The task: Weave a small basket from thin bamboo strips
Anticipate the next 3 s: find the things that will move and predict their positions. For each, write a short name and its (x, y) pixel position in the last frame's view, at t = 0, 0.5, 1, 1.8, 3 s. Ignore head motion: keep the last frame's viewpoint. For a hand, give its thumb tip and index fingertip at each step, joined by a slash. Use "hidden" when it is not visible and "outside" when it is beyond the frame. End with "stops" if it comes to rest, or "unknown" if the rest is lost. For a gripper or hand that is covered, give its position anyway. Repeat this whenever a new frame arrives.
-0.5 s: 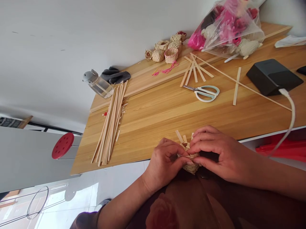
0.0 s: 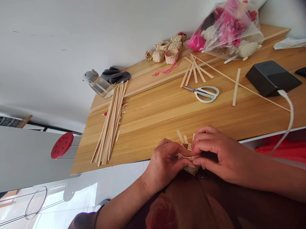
partly woven small bamboo basket: (190, 161) (190, 161) (185, 158) (177, 117) (173, 104)
left hand: (196, 161)/(188, 159) (198, 165)/(188, 161) (184, 162)/(189, 154) (178, 123)/(179, 124) (175, 110)/(169, 97)
right hand: (193, 160)/(195, 162) (192, 159)/(197, 168) (194, 162)/(191, 167) (190, 117)/(182, 123) (180, 104)/(173, 101)

